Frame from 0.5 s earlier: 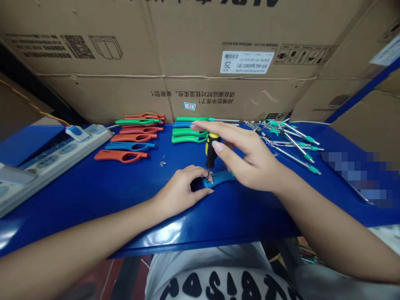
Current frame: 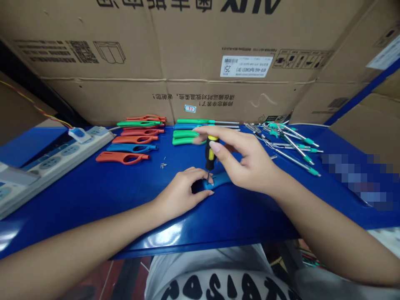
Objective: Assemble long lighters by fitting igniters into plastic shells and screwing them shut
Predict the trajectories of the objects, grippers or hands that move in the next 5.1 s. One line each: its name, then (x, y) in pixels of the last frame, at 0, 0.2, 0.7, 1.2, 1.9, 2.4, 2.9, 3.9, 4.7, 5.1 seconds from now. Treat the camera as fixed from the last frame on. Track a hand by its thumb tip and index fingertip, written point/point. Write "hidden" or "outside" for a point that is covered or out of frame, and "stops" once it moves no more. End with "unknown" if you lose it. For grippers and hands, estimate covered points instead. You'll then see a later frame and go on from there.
black and yellow screwdriver: (211, 154) (215, 155) (211, 159) (209, 154) (282, 121) (293, 119) (273, 127) (253, 139) stops
blue long lighter: (219, 179) (218, 179) (216, 183) (217, 182) (225, 176) (207, 121) (202, 118) stops
green shell base half: (139, 124) (139, 124) (139, 124) (139, 124) (139, 124) (139, 124) (139, 124) (146, 122) (239, 179) (226, 174)
green shell cover half: (139, 122) (139, 122) (139, 122) (139, 122) (139, 122) (139, 122) (139, 122) (146, 119) (244, 177) (232, 170)
left hand: (212, 190)/(212, 185) (212, 191)/(212, 186) (212, 191)/(213, 184) (210, 189)/(213, 184) (205, 187)/(215, 175) (194, 124)/(201, 117) (191, 120)/(196, 115) (149, 128)/(147, 127) (227, 183)/(229, 181) (211, 179)/(217, 165)
right hand: (209, 147)/(194, 136) (199, 156)/(201, 146) (194, 167)/(194, 151) (203, 149)/(196, 138) (269, 118)/(268, 116) (280, 117)/(279, 117) (263, 126)/(262, 127) (248, 143)/(246, 140) (233, 183)/(230, 182) (238, 179)/(239, 176)

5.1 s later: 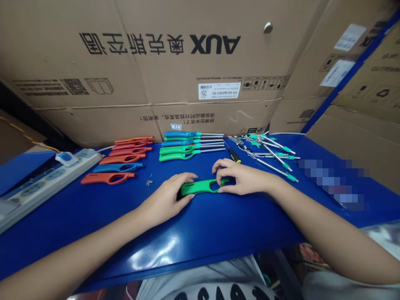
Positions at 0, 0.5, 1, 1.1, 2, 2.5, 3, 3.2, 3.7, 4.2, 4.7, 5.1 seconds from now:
green shell base half: (204, 188) (201, 181) (208, 198) (209, 197) (198, 192) (190, 188) stops
green shell cover half: (204, 185) (204, 176) (199, 177) (191, 175) stops
black igniter with white wires: hidden hidden hidden hidden (255, 126) (201, 176) (198, 183) (197, 183) (198, 187) (200, 194) (207, 198) (214, 182)
left hand: (193, 194)/(199, 180) (190, 188)/(194, 172) (192, 184)/(194, 177) (197, 193)/(198, 186) (188, 198)/(188, 193) (189, 186)/(191, 172) (190, 189)/(194, 183) (190, 188)/(193, 181) (192, 191)/(197, 186) (196, 199)/(200, 196) (201, 205)/(203, 205) (201, 193)/(202, 187)
right hand: (220, 192)/(221, 188) (220, 171)/(223, 175) (219, 185)/(233, 186) (228, 164)/(234, 169) (255, 135)/(258, 137) (212, 179)/(214, 179) (210, 186)/(211, 187) (210, 184)/(211, 188) (207, 191)/(208, 190) (204, 197)/(204, 198) (202, 204)/(216, 203) (210, 185)/(230, 185)

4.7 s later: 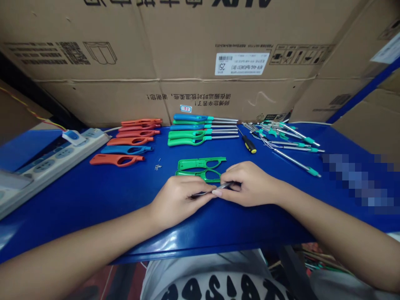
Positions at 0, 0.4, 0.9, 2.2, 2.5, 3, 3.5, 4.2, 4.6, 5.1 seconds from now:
black igniter with white wires: (221, 187) (229, 171) (233, 170) (227, 173) (226, 176) (219, 182) (217, 182) (226, 173) (229, 168) (230, 166)
left hand: (215, 195)/(217, 194) (216, 183)/(215, 176) (204, 172)/(207, 166) (199, 168)/(207, 164) (198, 170)/(210, 161) (211, 186)/(216, 182) (214, 186)/(216, 184) (211, 177)/(212, 166) (207, 169)/(208, 172) (208, 174)/(208, 167)
right hand: (215, 194)/(230, 194) (225, 174)/(246, 176) (231, 174)/(246, 173) (231, 172)/(234, 180) (227, 175)/(233, 185) (222, 181)/(227, 191) (221, 183)/(220, 187) (223, 177)/(235, 178) (227, 170)/(237, 173) (227, 169)/(238, 175)

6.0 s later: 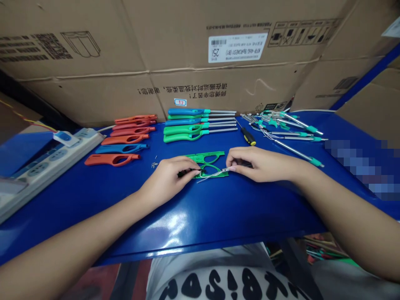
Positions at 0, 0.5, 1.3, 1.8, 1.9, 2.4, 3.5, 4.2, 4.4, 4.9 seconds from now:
green shell base half: (204, 172) (204, 172) (202, 174) (202, 179) (200, 179) (204, 180) (203, 180) (203, 182) (203, 183) (206, 185)
black igniter with white wires: (226, 170) (226, 172) (226, 174) (226, 176) (225, 177) (221, 176) (220, 179) (219, 176) (217, 176) (217, 179)
left hand: (200, 172)/(203, 172) (201, 172)/(204, 172) (201, 172)/(204, 173) (203, 176)/(207, 177) (203, 177)/(207, 178) (203, 177)/(206, 178) (192, 185)/(198, 177) (202, 188)/(207, 176) (204, 189)/(210, 173) (208, 190)/(215, 178)
right hand: (230, 169)/(231, 171) (229, 172)/(234, 175) (230, 172)/(237, 178) (224, 174)/(229, 175) (223, 176)/(229, 176) (221, 178)/(220, 176) (221, 183)/(223, 181) (220, 182)/(222, 179) (220, 181)/(220, 181) (220, 181)/(224, 181)

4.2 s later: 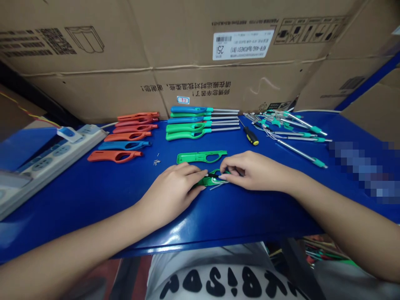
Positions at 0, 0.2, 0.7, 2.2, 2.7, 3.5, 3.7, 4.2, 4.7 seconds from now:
green shell base half: (206, 180) (206, 181) (209, 183) (215, 179) (214, 179) (214, 178) (213, 178) (208, 172) (209, 173)
black igniter with white wires: (221, 175) (219, 175) (219, 178) (239, 178) (240, 178) (237, 178) (236, 178) (230, 169) (229, 169)
left hand: (203, 186)/(209, 174) (206, 187)/(212, 172) (210, 188)/(217, 177) (206, 187)/(217, 178) (208, 187)/(217, 180) (208, 186)/(217, 178) (207, 184)/(216, 176) (200, 175)/(211, 172) (199, 177)/(210, 171)
right hand: (222, 180)/(224, 178) (222, 180)/(222, 180) (222, 179)/(226, 180) (243, 177)/(250, 174) (243, 183)/(254, 178) (240, 178)/(248, 181) (238, 177)/(246, 179) (232, 169)/(237, 173) (230, 169)/(231, 172)

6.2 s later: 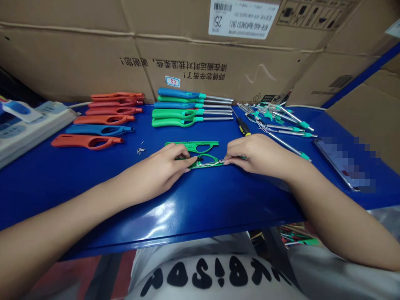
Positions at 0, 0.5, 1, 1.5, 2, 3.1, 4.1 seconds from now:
left hand: (189, 168)/(201, 161) (191, 169)/(203, 163) (191, 170)/(203, 164) (209, 170)/(214, 161) (223, 164)/(225, 165) (224, 168)/(223, 167) (223, 173)/(224, 171)
right hand: (228, 160)/(230, 167) (230, 161)/(235, 168) (231, 161)/(234, 167) (231, 165)/(231, 165) (236, 162)/(234, 165) (234, 164)/(232, 168) (234, 166)/(232, 172)

